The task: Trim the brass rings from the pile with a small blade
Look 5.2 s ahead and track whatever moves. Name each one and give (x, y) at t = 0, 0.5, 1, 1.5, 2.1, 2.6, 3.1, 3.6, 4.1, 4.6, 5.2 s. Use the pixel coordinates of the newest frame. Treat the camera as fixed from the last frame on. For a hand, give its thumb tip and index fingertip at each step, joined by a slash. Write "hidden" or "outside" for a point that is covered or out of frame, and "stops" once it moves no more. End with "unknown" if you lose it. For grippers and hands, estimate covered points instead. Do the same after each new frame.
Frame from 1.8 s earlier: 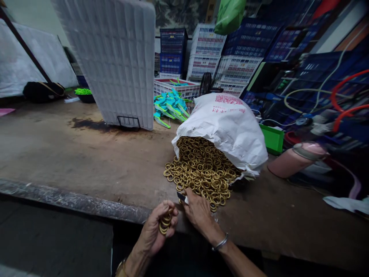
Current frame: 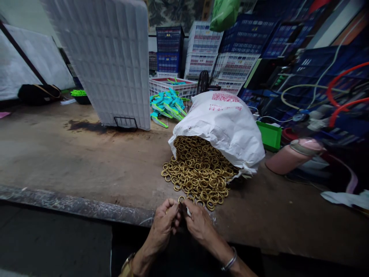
small blade with white-wrapped handle: (186, 210) (184, 211) (190, 201) (180, 200) (192, 205) (191, 202) (184, 211) (184, 202) (175, 190) (184, 189) (198, 200)
brass ring: (180, 205) (179, 206) (172, 210) hidden hidden hidden hidden hidden hidden hidden hidden
brass ring: (182, 200) (182, 200) (182, 200) (181, 202) (180, 205) (181, 206) (180, 205) (184, 245) hidden hidden hidden
left hand: (179, 202)/(177, 210) (179, 203)/(178, 210) (171, 203)/(173, 211) (168, 203)/(169, 207) (177, 201)/(178, 206) (181, 204)/(181, 212) (180, 204)/(179, 212) (183, 241)/(179, 250) unknown
right hand: (188, 213)/(182, 212) (190, 218)/(181, 210) (193, 205)/(187, 198) (186, 205)/(184, 197) (183, 201)/(184, 205) (183, 199)/(185, 205) (191, 218)/(182, 210) (193, 209)/(185, 201) (184, 195)/(179, 186) (185, 193)/(181, 193) (189, 200)/(191, 216)

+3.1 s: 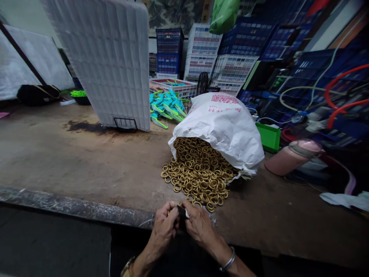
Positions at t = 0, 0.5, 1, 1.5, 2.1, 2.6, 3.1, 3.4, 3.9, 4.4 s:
small blade with white-wrapped handle: (184, 212) (184, 203) (174, 192) (184, 191) (198, 202) (198, 207) (194, 216) (189, 215) (184, 206) (184, 205)
brass ring: (179, 206) (184, 248) hidden hidden hidden hidden hidden hidden hidden hidden
brass ring: hidden hidden hidden hidden (186, 205) (188, 209) (187, 213) (185, 214) (171, 208) (168, 218)
left hand: (180, 206)/(178, 214) (183, 243)/(178, 252) unknown
right hand: (191, 219)/(182, 212) (192, 211)/(185, 202) (184, 197)/(179, 188) (185, 194)/(180, 194) (189, 202)/(191, 217) (189, 204)/(191, 215) (196, 218)/(187, 216) (198, 221)/(187, 212) (191, 212)/(184, 196) (190, 209)/(186, 203)

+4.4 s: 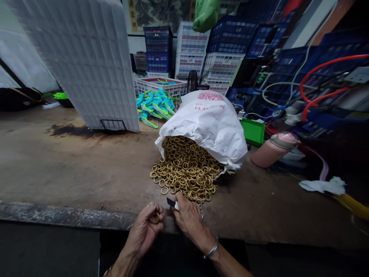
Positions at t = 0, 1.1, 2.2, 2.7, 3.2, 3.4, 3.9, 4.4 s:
small blade with white-wrapped handle: (172, 203) (183, 204) (166, 199) (162, 198) (179, 197) (180, 198) (180, 199) (178, 204)
brass ring: hidden (173, 209) (158, 212) hidden hidden hidden hidden hidden
handful of brass rings: hidden hidden (150, 231) (145, 225) hidden hidden hidden hidden
left hand: (158, 204)/(157, 209) (173, 209)/(172, 218) (155, 211)/(158, 219) (147, 205)/(148, 215) (166, 205)/(169, 205) (167, 206)/(168, 209) (167, 206)/(167, 211) (162, 204)/(163, 212)
right hand: (179, 207)/(175, 201) (174, 205)/(177, 212) (175, 205)/(168, 196) (172, 202)/(167, 197) (169, 204)/(173, 210) (169, 204)/(173, 209) stops

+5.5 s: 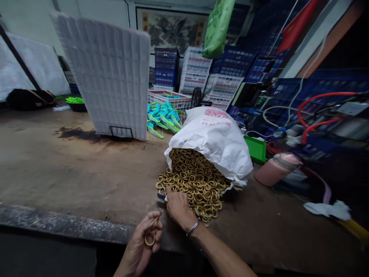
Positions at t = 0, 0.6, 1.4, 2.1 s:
small blade with white-wrapped handle: (163, 197) (177, 203) (188, 212) (190, 218)
brass ring: hidden (168, 206) (179, 222) (179, 220)
left hand: (156, 218)/(158, 215) (165, 212)/(164, 210) (180, 222)/(179, 234) (180, 219)/(178, 232)
right hand: (172, 198)/(169, 192) (171, 203)/(171, 205) (179, 212)/(181, 222) (183, 215)/(181, 222)

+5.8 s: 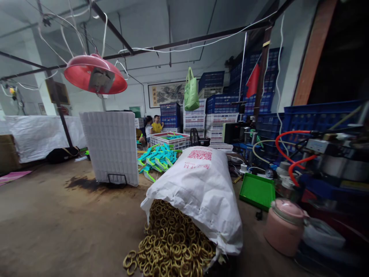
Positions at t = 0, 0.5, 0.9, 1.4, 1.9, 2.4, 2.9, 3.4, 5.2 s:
small blade with white-wrapped handle: hidden hidden hidden outside outside outside (126, 270) (132, 270) outside

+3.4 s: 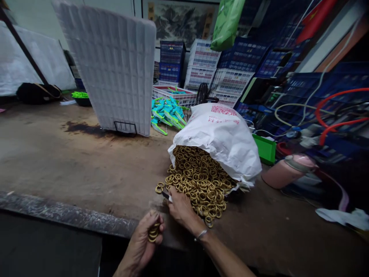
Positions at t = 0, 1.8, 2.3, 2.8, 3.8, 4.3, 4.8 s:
small blade with white-wrapped handle: (167, 195) (169, 202) (155, 190) (160, 186) (186, 213) (191, 212) (181, 221)
left hand: (159, 213)/(158, 219) (172, 269)/outside unknown
right hand: (171, 202)/(169, 197) (178, 209)/(171, 202) (161, 195)/(161, 187) (167, 193)/(164, 188) (179, 211)/(179, 215) (183, 209)/(183, 218) (188, 228)/(177, 221)

